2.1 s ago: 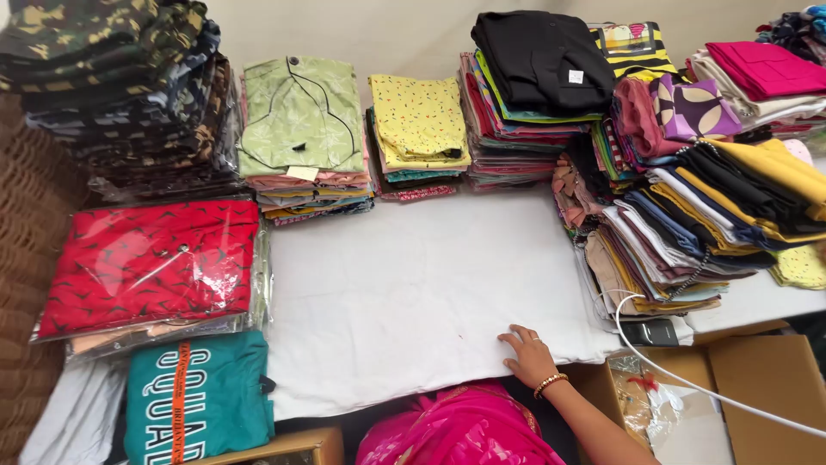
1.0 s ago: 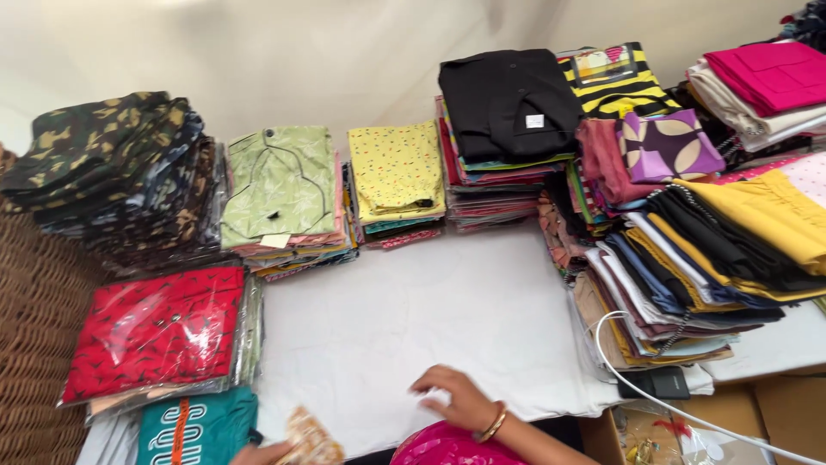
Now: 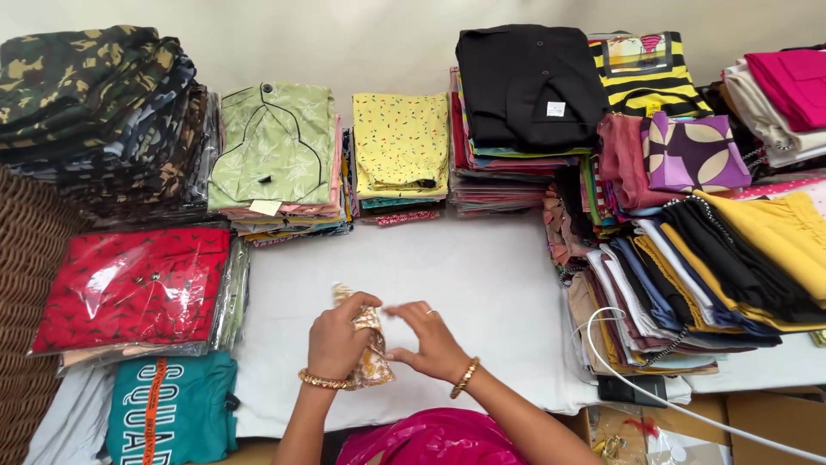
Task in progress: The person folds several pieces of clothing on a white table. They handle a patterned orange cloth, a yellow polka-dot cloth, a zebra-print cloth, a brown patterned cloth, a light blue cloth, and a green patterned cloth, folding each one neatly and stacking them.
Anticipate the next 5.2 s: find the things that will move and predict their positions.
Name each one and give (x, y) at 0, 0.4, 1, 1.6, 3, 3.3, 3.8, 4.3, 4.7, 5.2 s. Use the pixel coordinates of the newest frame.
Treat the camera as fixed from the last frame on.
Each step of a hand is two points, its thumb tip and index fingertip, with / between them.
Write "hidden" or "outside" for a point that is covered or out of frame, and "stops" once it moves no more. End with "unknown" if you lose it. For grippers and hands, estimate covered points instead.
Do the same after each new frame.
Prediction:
orange and white floral cloth: (366, 344) (370, 302) (389, 332) (398, 303) (372, 369) (380, 312) (365, 278) (362, 285) stops
left hand: (362, 326)/(371, 303) (339, 316)/(349, 302) (377, 348)/(372, 302) (394, 297)/(394, 279) (302, 338)/(299, 335) (314, 258)/(317, 258) (295, 265)/(297, 263) (296, 313)/(301, 311) (309, 307)/(289, 302) (306, 304)/(301, 310)
right hand: (391, 349)/(392, 314) (411, 320)/(417, 308) (427, 300)/(413, 293) (466, 256)/(465, 250) (489, 307)/(488, 308) (458, 247)/(459, 245) (434, 263)/(432, 260) (417, 329)/(418, 314) (425, 318)/(422, 313) (430, 321)/(425, 314)

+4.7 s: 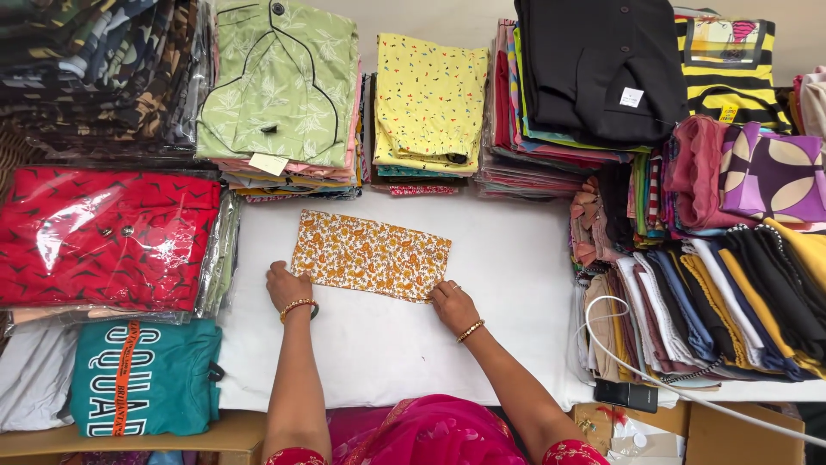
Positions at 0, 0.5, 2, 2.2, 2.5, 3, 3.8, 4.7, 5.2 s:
orange and white floral cloth: (370, 257) (370, 260) (410, 293) (409, 294) (411, 297) (410, 295) (427, 303) (514, 246) (519, 253)
left hand: (306, 273)/(283, 265) (304, 269)/(297, 276) (434, 336)/(436, 322) (430, 338)/(437, 321) (429, 333)/(441, 315) (440, 340)/(444, 324) (410, 284)/(405, 264) (475, 271)/(486, 266) (441, 312)/(455, 292)
right hand: (433, 299)/(431, 295) (438, 303)/(434, 296) (430, 311)/(419, 297) (436, 307)/(433, 282) (446, 286)/(454, 266) (441, 274)/(443, 256) (456, 290)/(455, 279) (551, 284)/(543, 272) (543, 293)/(542, 277)

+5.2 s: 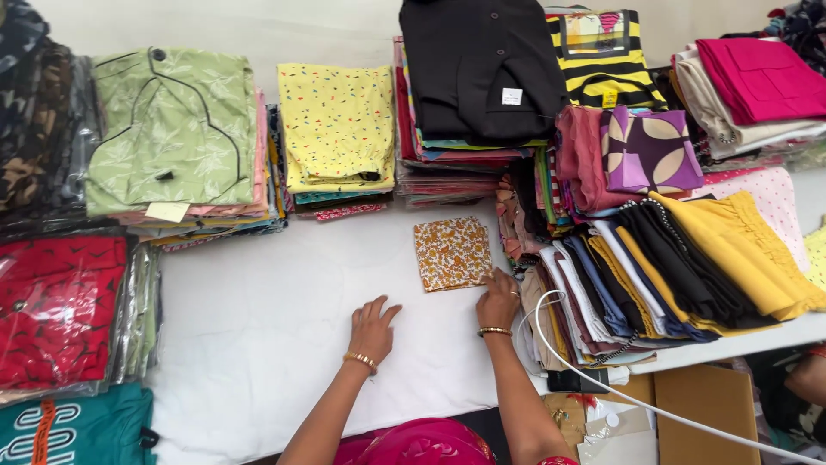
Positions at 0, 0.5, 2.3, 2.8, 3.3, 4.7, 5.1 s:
yellow polka-dot cloth: hidden hidden hidden hidden outside (426, 307) (379, 364)
left hand: (389, 329)/(400, 307) (351, 373)/(354, 350) unknown
right hand: (488, 292)/(483, 276) (492, 270)/(494, 273) (385, 355)/(388, 344) (384, 363)/(384, 347) (385, 378)/(382, 364) (425, 307)/(427, 307) (381, 340)/(385, 337)

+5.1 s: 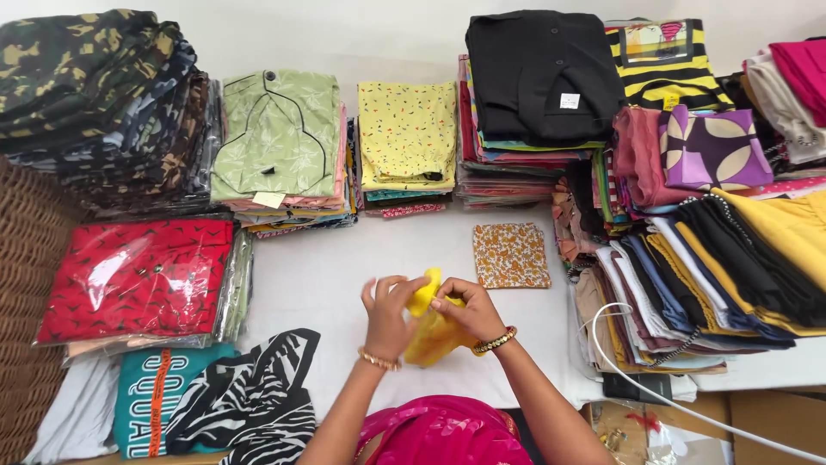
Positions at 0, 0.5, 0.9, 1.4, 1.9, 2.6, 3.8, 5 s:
yellow polka-dot cloth: (432, 325) (417, 286) (398, 212) (411, 267) (418, 314) (416, 302) (414, 332) (414, 306)
left hand: (426, 316)/(417, 282) (370, 252)/(382, 244) (317, 161)/(315, 153) (358, 328)/(358, 320) (377, 404)/(383, 389) (382, 356)/(364, 328) (363, 411)/(367, 405) (362, 279)/(362, 279)
right hand: (435, 305)/(438, 304) (423, 291)/(426, 276) (473, 167)/(464, 157) (481, 316)/(482, 308) (479, 376)/(477, 370) (465, 353)/(477, 313) (488, 401)/(485, 394) (459, 268)/(460, 263)

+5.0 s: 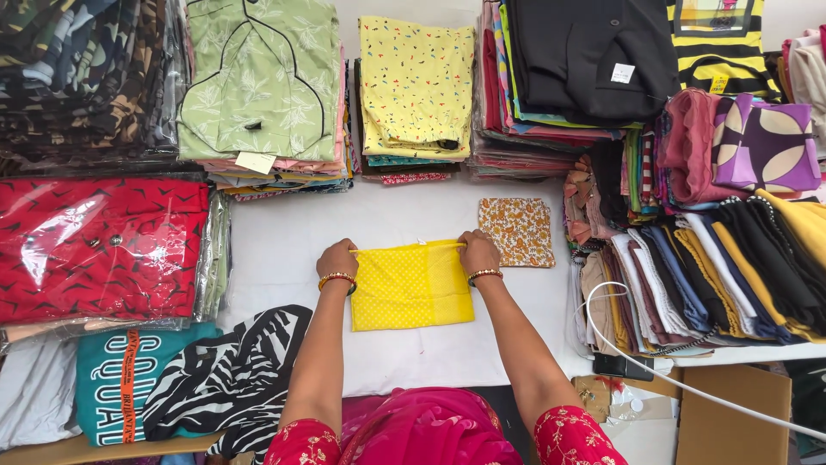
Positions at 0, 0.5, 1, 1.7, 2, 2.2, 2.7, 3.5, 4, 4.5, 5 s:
yellow polka-dot cloth: (410, 285) (412, 287) (420, 222) (414, 269) (394, 265) (388, 267) (387, 276) (384, 274) (385, 279) (388, 284) (377, 280)
left hand: (354, 254)/(354, 253) (366, 266)/(364, 251) (366, 254)/(369, 250) (375, 310)/(383, 302) (371, 280)/(381, 278) (368, 281)/(379, 280) (372, 291)/(350, 260) (383, 313)/(357, 280) (380, 303)/(360, 291) (385, 313)/(366, 300) (363, 297)/(354, 286)
right hand: (460, 248)/(461, 242) (454, 255)/(456, 248) (487, 238)/(483, 229) (466, 284)/(461, 279) (401, 300)/(393, 297) (392, 313)/(384, 311) (415, 307)/(407, 293) (400, 300)/(414, 268) (405, 301)/(417, 270) (388, 260)/(378, 232) (403, 269)/(405, 265)

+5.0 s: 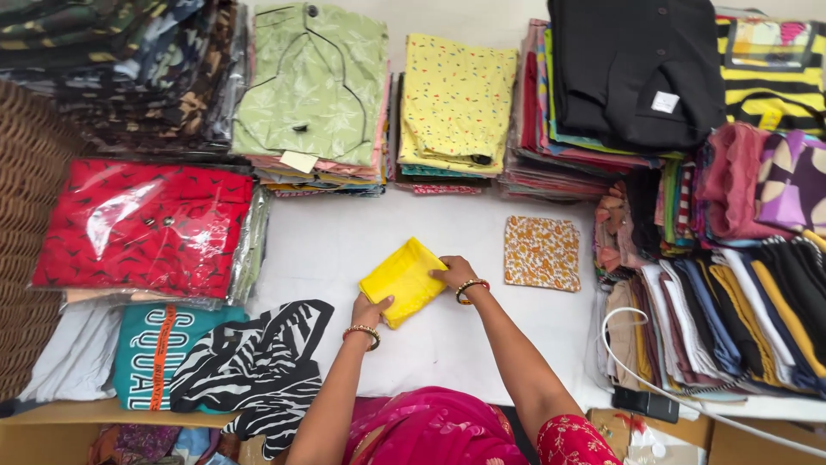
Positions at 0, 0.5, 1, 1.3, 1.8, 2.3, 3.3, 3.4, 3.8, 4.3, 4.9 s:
yellow polka-dot cloth: (405, 282) (513, 274) (552, 257) (556, 248) (544, 251) stops
zebra-print cloth: (258, 372) (258, 372) (258, 372) (258, 372) (258, 372) (252, 370) (399, 319) (400, 320) (385, 247) (391, 252) (398, 310)
left hand: (391, 296)/(383, 285) (483, 275)/(483, 259) (521, 262)/(508, 227) (534, 271)/(541, 243) (446, 268)/(441, 234) (303, 335)/(296, 333) (353, 297)/(341, 285) (352, 291)/(346, 290) (288, 184)/(279, 177) (270, 282)/(272, 273) (314, 346)/(320, 331)
right hand: (432, 274)/(434, 270) (547, 275)/(546, 274) (586, 276)/(593, 271) (550, 274)/(563, 249) (537, 279)/(558, 253) (507, 290)/(520, 264) (485, 276)/(487, 269) (475, 280)/(481, 260) (522, 205)/(535, 169) (570, 271)/(558, 280) (492, 317)/(483, 326)

